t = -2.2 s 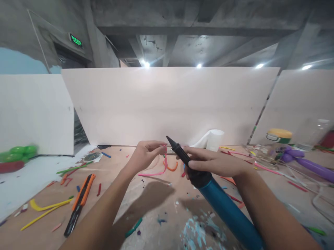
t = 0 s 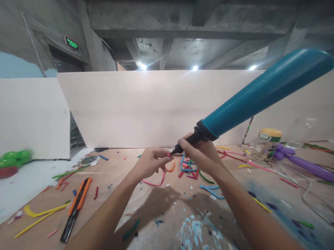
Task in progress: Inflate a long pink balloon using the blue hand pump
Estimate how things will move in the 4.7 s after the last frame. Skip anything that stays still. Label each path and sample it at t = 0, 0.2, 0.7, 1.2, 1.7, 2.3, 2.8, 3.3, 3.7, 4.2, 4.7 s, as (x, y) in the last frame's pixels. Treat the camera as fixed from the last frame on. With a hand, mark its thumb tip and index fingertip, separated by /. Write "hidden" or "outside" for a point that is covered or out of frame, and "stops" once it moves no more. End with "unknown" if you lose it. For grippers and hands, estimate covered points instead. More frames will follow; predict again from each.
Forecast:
long pink balloon: (161, 183) (162, 179) (161, 182) (162, 183) (164, 182) (168, 184) (162, 183) (160, 183) (162, 179) (158, 176) (139, 163)
blue hand pump: (245, 102) (243, 102) (244, 103) (242, 106) (241, 103) (222, 106) (251, 112) (253, 120) (244, 117) (237, 134) (152, 43)
purple twisted balloon figure: (297, 160) (297, 160) (297, 160) (297, 160) (297, 160) (297, 160) (297, 160) (297, 160) (297, 160) (297, 160) (275, 106)
left hand: (172, 159)/(175, 156) (172, 158)/(176, 155) (172, 158)/(175, 157) (172, 158)/(174, 158) (171, 157)/(173, 155) (169, 159)/(177, 158) (169, 153)/(173, 149) (168, 151)/(171, 148) (168, 154)/(170, 151) (158, 146)/(160, 144) (134, 129)/(136, 128)
right hand: (180, 140)/(181, 146) (179, 141)/(180, 146) (179, 143)/(179, 148) (177, 146)/(176, 150) (177, 145)/(177, 147) (176, 146)/(177, 150) (180, 140)/(180, 142) (179, 141)/(178, 142) (175, 144)/(174, 145) (173, 153)/(171, 149) (268, 156)/(251, 168)

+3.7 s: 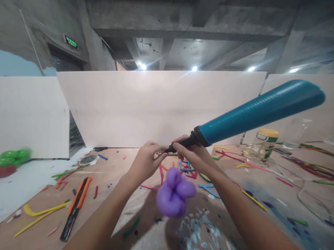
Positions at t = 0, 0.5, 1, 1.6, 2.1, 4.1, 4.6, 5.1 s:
long pink balloon: (162, 178) (158, 175) (139, 162) (158, 174) (156, 167) hidden (154, 142) (141, 163)
blue hand pump: (242, 118) (235, 134) (153, 44) (222, 118) (187, 183) (155, 198) (170, 194) (171, 198)
purple twisted balloon figure: (175, 193) (175, 193) (274, 109) hidden hidden hidden hidden hidden
left hand: (167, 154)/(170, 151) (157, 145)/(160, 144) (134, 129)/(137, 128) (159, 148)/(163, 145) (153, 145)/(157, 142) (146, 143)/(148, 144) (156, 141)/(161, 145) (156, 141)/(159, 145)
right hand: (175, 144)/(174, 145) (173, 152)/(170, 148) (265, 156)/(249, 167) (217, 110)/(218, 106) (193, 197)/(186, 177) unknown

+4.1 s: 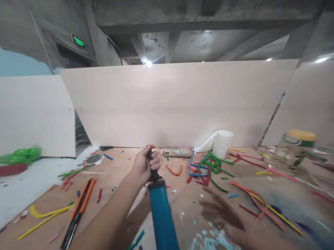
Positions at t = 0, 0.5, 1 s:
long pink balloon: hidden (161, 145) (146, 169)
blue hand pump: (162, 212) (180, 209) (181, 214)
left hand: (152, 145)/(154, 147) (164, 144)/(169, 148) (163, 144)/(167, 148)

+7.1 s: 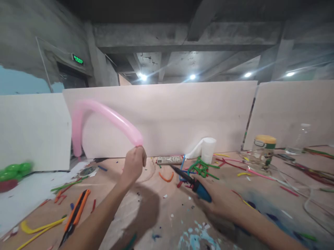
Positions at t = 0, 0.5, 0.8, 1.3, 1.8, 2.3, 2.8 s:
long pink balloon: (102, 109) (186, 85) (194, 115) (195, 113) (198, 115) (200, 114) (201, 116)
left hand: (141, 149)/(141, 160) (169, 196)/(165, 201) (161, 198)/(157, 206) (160, 202)/(156, 208) stops

